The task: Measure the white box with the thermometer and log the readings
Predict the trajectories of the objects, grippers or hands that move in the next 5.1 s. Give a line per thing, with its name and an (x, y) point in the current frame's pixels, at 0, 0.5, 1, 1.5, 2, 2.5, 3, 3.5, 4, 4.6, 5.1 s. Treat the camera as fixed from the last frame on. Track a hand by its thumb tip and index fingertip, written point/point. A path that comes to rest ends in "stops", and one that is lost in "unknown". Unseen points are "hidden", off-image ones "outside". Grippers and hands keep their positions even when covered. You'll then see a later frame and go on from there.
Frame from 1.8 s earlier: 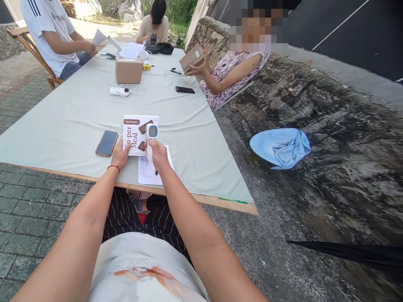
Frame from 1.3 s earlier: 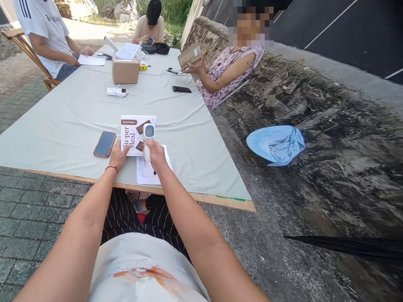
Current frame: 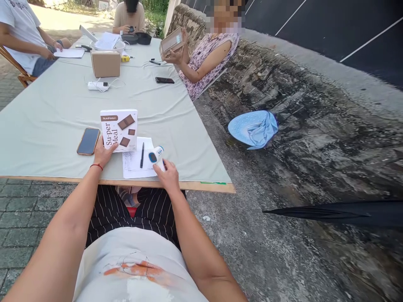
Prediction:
white and blue infrared thermometer: (157, 159) (171, 160) stops
black pen: (142, 155) (142, 155) (146, 157) (152, 161) (150, 159) (146, 161) (145, 162) stops
left hand: (118, 143)/(111, 136) (116, 145)/(102, 133) (114, 143)/(102, 130) (127, 161)/(118, 154) (130, 163)/(121, 155) stops
right hand: (154, 164)/(156, 162) (151, 156)/(155, 149) unknown

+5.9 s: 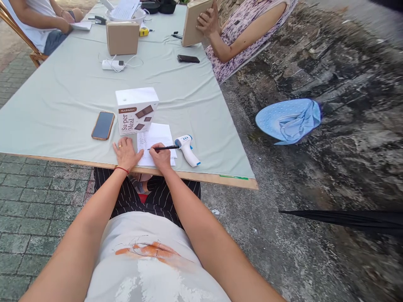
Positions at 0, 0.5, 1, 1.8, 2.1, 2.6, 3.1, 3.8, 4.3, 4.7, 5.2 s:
white and blue infrared thermometer: (186, 149) (186, 149) (179, 141) (147, 111) (145, 111) (146, 111) (147, 121) (168, 153) (184, 143) (189, 150) (189, 150)
black pen: (164, 148) (165, 144) (154, 145) (154, 145) (154, 145) (154, 145) (154, 145) (154, 145) (154, 145) (160, 141) (165, 139)
left hand: (141, 151)/(133, 142) (135, 147)/(126, 135) (131, 126)/(121, 113) (123, 120)/(122, 117) (124, 122)/(122, 115) (124, 122)/(123, 116) (127, 123)/(123, 119) (127, 121)/(122, 114) (124, 124)/(110, 111) (119, 126)/(115, 116) (139, 146)/(117, 130)
right hand: (152, 149)/(152, 150) (157, 143)/(153, 139) (171, 142)/(176, 131) (141, 114)/(142, 123) (141, 114)/(142, 123) (141, 114)/(142, 123) (141, 125)/(143, 132) (164, 156)/(161, 159) (181, 148)/(188, 143) (163, 138)/(156, 135) (157, 143)/(157, 144)

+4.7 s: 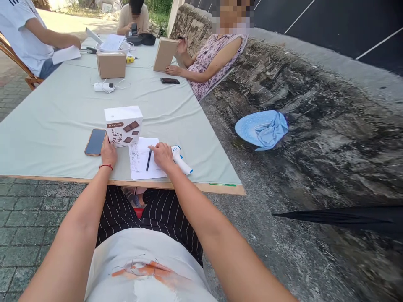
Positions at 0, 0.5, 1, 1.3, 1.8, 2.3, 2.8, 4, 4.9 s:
black pen: (149, 159) (155, 158) (148, 169) (147, 168) (148, 168) (151, 166) (152, 166) (155, 164) (152, 156)
left hand: (113, 142)/(109, 133) (133, 161)/(111, 146) (136, 166)/(114, 148) stops
right hand: (155, 152)/(148, 149) (149, 157)/(149, 158) (146, 165)/(146, 166) (145, 165)/(144, 166) (145, 166)/(144, 167) (145, 165)/(145, 166) (145, 165)/(145, 166) (146, 165)/(146, 166) (168, 162)/(176, 154)

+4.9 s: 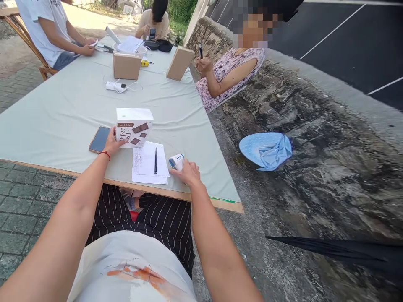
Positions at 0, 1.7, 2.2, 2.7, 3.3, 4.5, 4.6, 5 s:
white and blue infrared thermometer: (178, 164) (144, 139) (172, 168) (172, 165) (177, 168) stops
right hand: (170, 168)/(179, 161) (140, 143)/(140, 149) (166, 171)/(165, 173) (167, 169)/(168, 168) (160, 163)/(162, 156) (149, 162)/(148, 160) (147, 163)/(147, 162) (146, 166)/(145, 167)

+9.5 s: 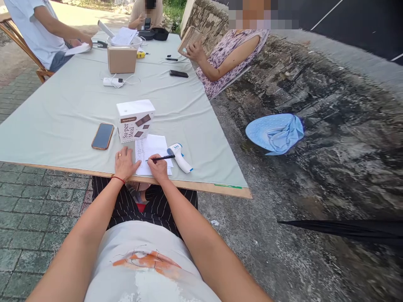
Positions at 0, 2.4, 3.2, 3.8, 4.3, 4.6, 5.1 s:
white and blue infrared thermometer: (179, 158) (167, 135) (147, 127) (153, 137) (165, 161) (164, 162) (179, 151)
black pen: (161, 158) (166, 144) stops
right hand: (150, 160)/(150, 161) (164, 140)/(162, 145) (143, 130)/(140, 133) (149, 139)/(147, 149) (160, 166)/(158, 164) (160, 167)/(156, 165) (176, 158)/(183, 152)

